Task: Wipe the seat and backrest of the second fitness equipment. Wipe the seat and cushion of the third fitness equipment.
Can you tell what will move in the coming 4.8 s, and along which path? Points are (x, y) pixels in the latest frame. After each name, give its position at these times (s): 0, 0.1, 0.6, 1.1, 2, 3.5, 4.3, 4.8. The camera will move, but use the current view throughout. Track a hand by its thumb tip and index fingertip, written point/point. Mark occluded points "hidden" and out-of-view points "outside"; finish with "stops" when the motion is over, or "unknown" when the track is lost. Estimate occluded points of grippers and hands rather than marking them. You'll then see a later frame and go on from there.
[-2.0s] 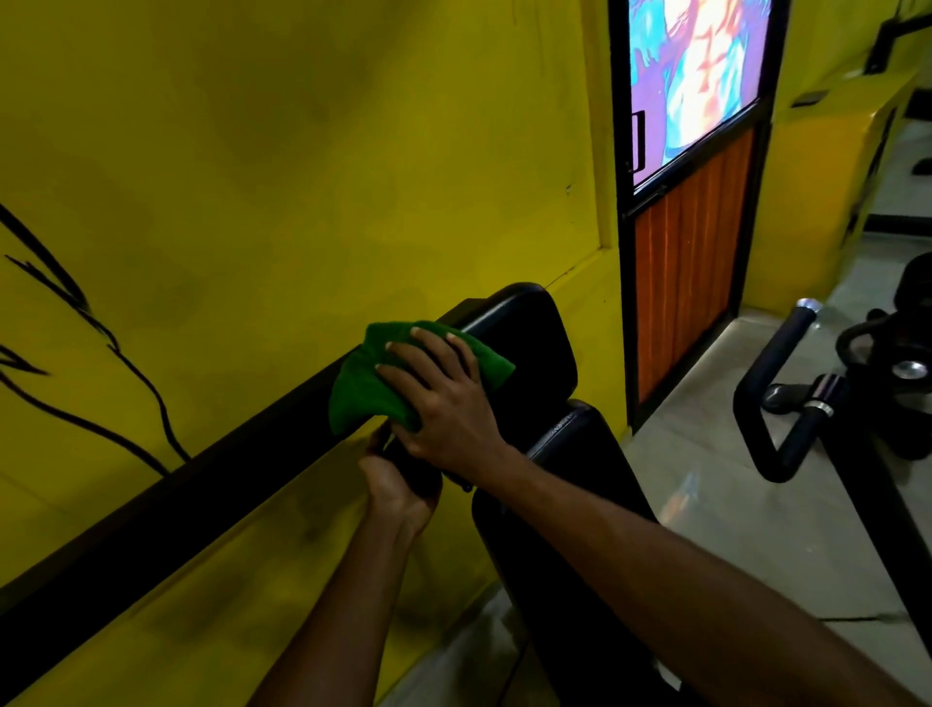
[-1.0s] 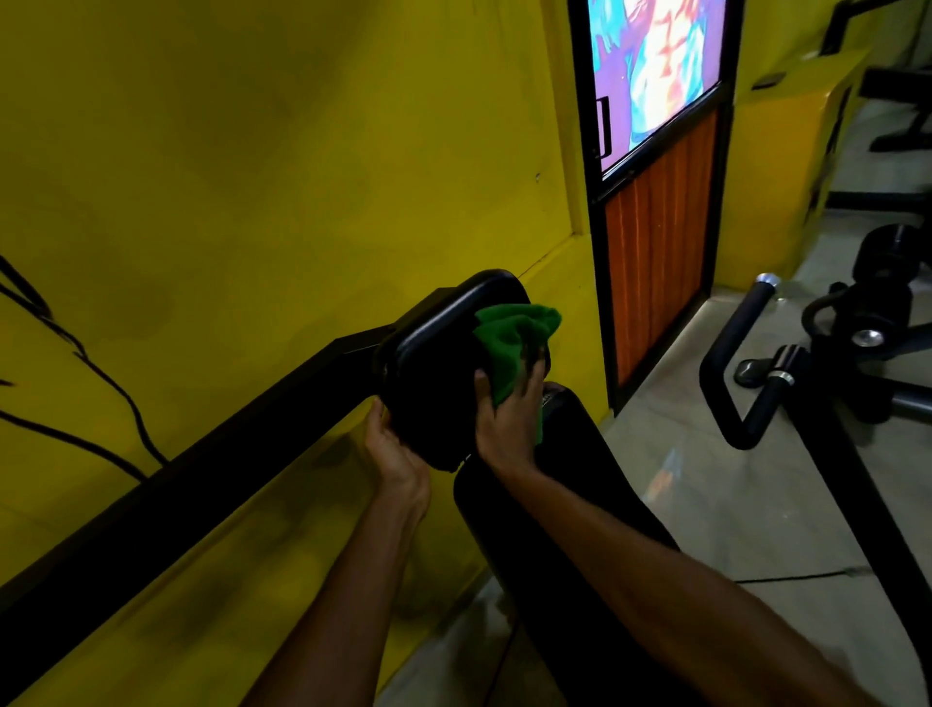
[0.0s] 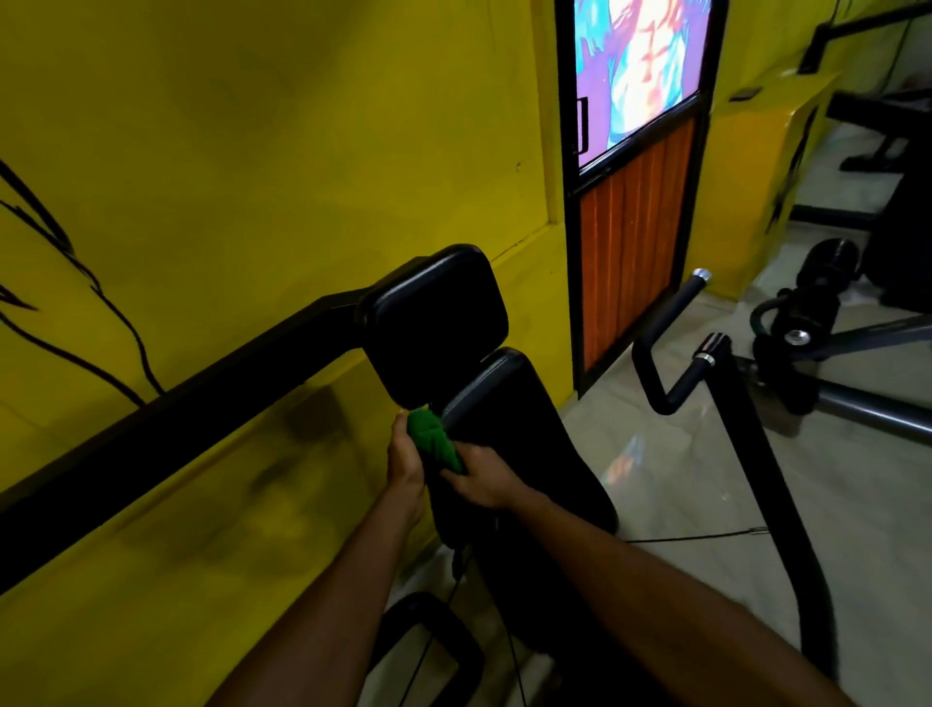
green cleaning cloth: (433, 439) (470, 434) (877, 590) hidden outside outside outside outside
left hand: (415, 404)/(441, 424) (429, 425)/(455, 436) (852, 539)/(777, 495) unknown
right hand: (443, 474)/(446, 459) (471, 470)/(465, 475) (917, 562)/(875, 525) unknown

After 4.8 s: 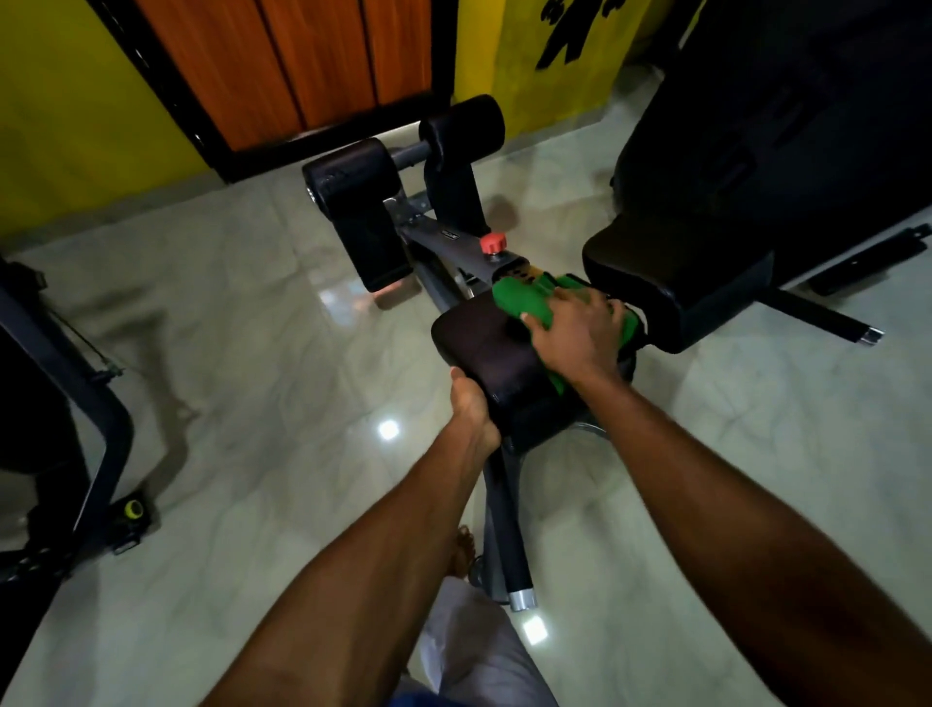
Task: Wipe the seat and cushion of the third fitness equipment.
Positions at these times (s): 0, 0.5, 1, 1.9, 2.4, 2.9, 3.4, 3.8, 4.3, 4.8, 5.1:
green cleaning cloth: (536, 303) (504, 314) (474, 342) (441, 332) (451, 309) (480, 281) (514, 284) (574, 318) (528, 393) (455, 376) (431, 358)
left hand: (459, 359)/(501, 357) (465, 369)/(495, 362) (451, 354)/(467, 355) (440, 355)/(449, 353) (444, 343)/(453, 349) (440, 349)/(445, 351) (437, 347)/(442, 349) (451, 351)/(459, 357) (475, 383)/(520, 396) (448, 397)/(475, 392) (434, 383)/(473, 384)
right hand: (527, 320)/(549, 311) (497, 336)/(513, 321) (475, 357)/(473, 327) (440, 342)/(435, 312) (449, 314)/(457, 296) (478, 284)/(493, 267) (514, 291)/(532, 269) (562, 346)/(585, 314) (502, 439)/(543, 397) (469, 416)/(453, 373) (431, 374)/(431, 351)

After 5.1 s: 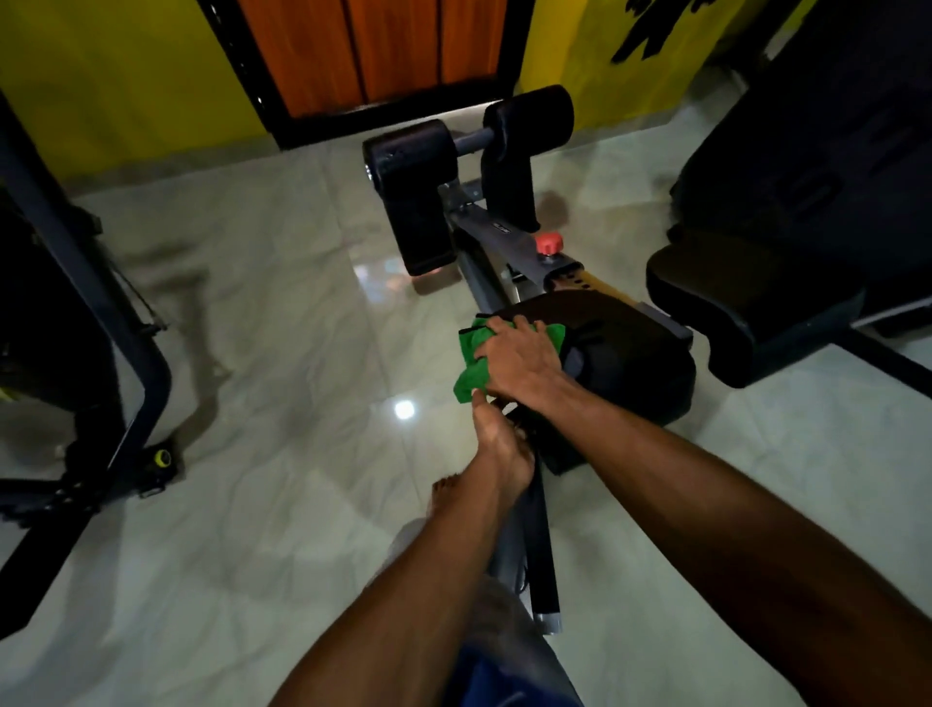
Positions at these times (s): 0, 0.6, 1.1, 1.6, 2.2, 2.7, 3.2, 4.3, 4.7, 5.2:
green cleaning cloth: (481, 359) (529, 322) (669, 364) (596, 450) (745, 427) (919, 374) (782, 318) (848, 308) (813, 288) (750, 244)
left hand: (483, 386)/(521, 391) (496, 384)/(507, 397) (511, 378)/(549, 376) (537, 436)/(579, 447) (745, 456)/(708, 418) (929, 410)/outside (803, 344)/(811, 349) (736, 315)/(753, 333) (719, 320)/(723, 324) (708, 309)/(727, 310)
right hand: (479, 375)/(480, 350) (525, 340)/(538, 309) (642, 380)/(688, 376) (593, 427)/(554, 445) (786, 431)/(780, 395) (922, 354)/(916, 337) (728, 376)/(785, 306) (813, 325)/(828, 312) (781, 304)/(773, 284) (732, 263)/(722, 252)

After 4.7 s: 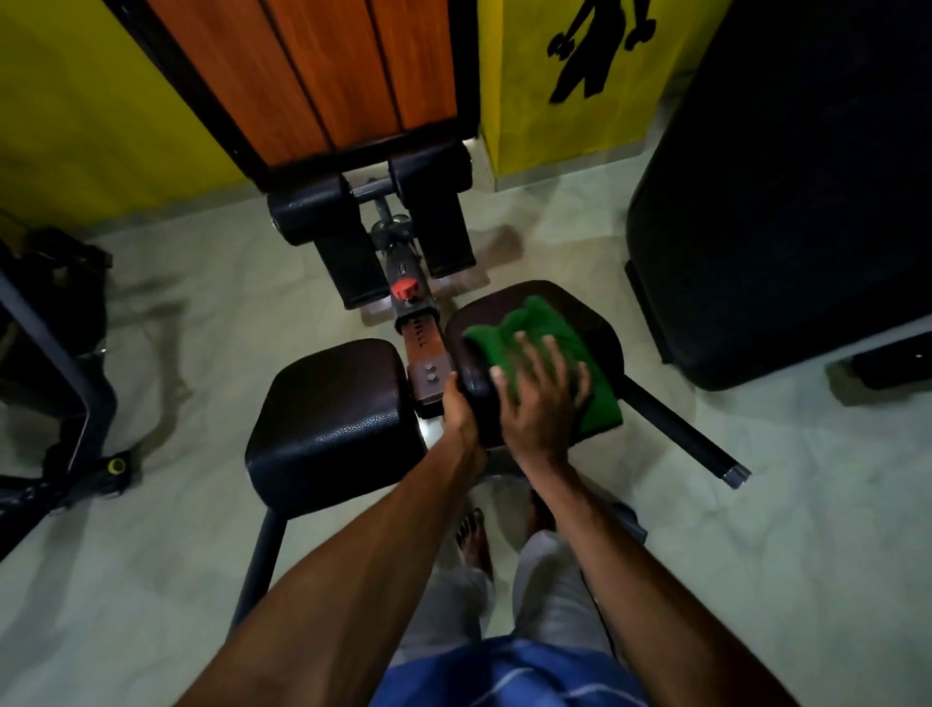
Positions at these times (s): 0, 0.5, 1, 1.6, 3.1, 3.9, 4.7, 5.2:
green cleaning cloth: (542, 350) (518, 300) (510, 307) (470, 334) (525, 271) (617, 371) (465, 365) (466, 352)
left hand: (461, 377)/(490, 380) (460, 365)/(491, 366) (445, 353)/(470, 356) (441, 361)/(461, 386) (442, 357)/(463, 382) (466, 375)/(497, 386) (429, 392)/(474, 391) (429, 390)/(481, 401)
right hand: (499, 366)/(509, 343) (485, 320)/(502, 306) (486, 325)/(496, 313) (463, 357)/(452, 334) (518, 280)/(549, 284) (564, 382)/(618, 386) (456, 416)/(451, 371) (457, 394)/(467, 354)

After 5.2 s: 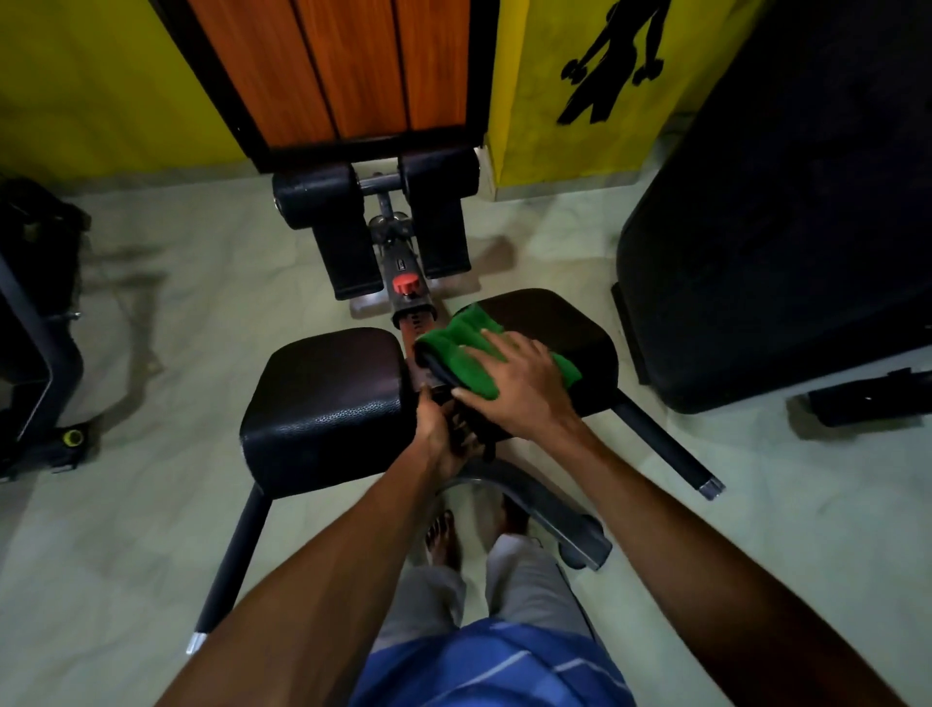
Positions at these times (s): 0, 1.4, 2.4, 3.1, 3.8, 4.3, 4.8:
green cleaning cloth: (472, 347) (352, 475) outside (200, 165) (308, 178) (326, 170) (292, 171)
left hand: (430, 382)/(478, 398) (329, 468)/(357, 479) outside (100, 122)/(112, 129) (254, 152)/(255, 162) (286, 177)/(291, 185) (281, 184)/(288, 183)
right hand: (461, 386)/(472, 350) (378, 431)/(331, 439) outside (185, 167)/(220, 167) (295, 182)/(325, 183) (312, 177)/(336, 162) (281, 180)/(292, 166)

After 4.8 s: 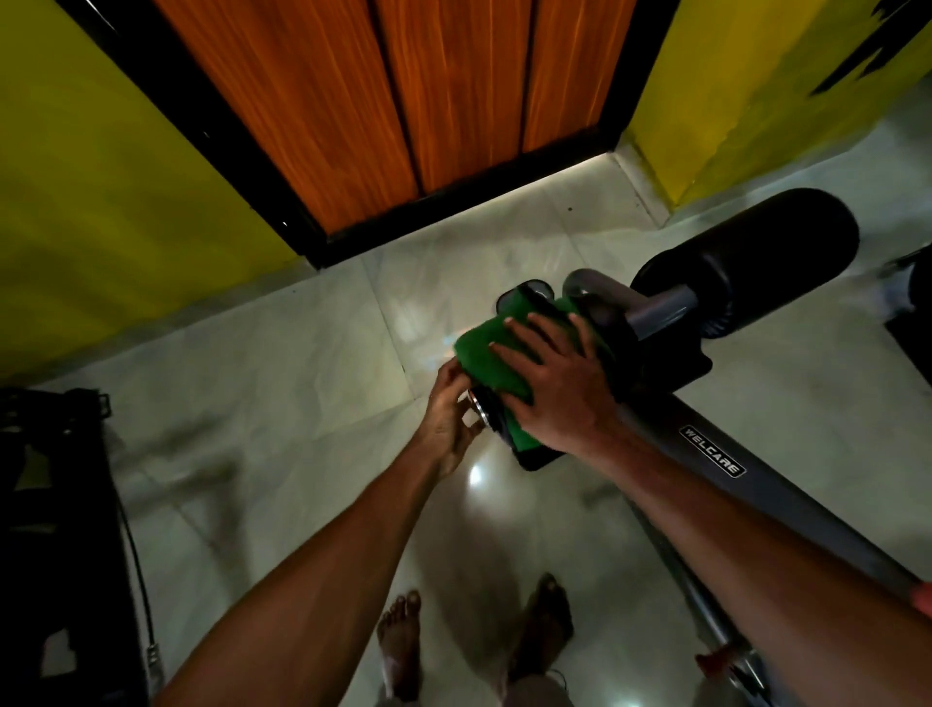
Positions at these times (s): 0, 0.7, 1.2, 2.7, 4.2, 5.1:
green cleaning cloth: (513, 356) (511, 365) (540, 334) (526, 338) (510, 346) (550, 326)
left hand: (483, 378)/(481, 360) (477, 349)/(508, 370) (468, 357)/(504, 370) (451, 366)/(462, 356) (460, 369)/(469, 366) (460, 366)/(467, 349)
right hand: (502, 385)/(502, 341) (489, 410)/(503, 354) (532, 356)/(541, 320) (522, 364)/(531, 323) (490, 377)/(496, 335) (518, 357)/(533, 318)

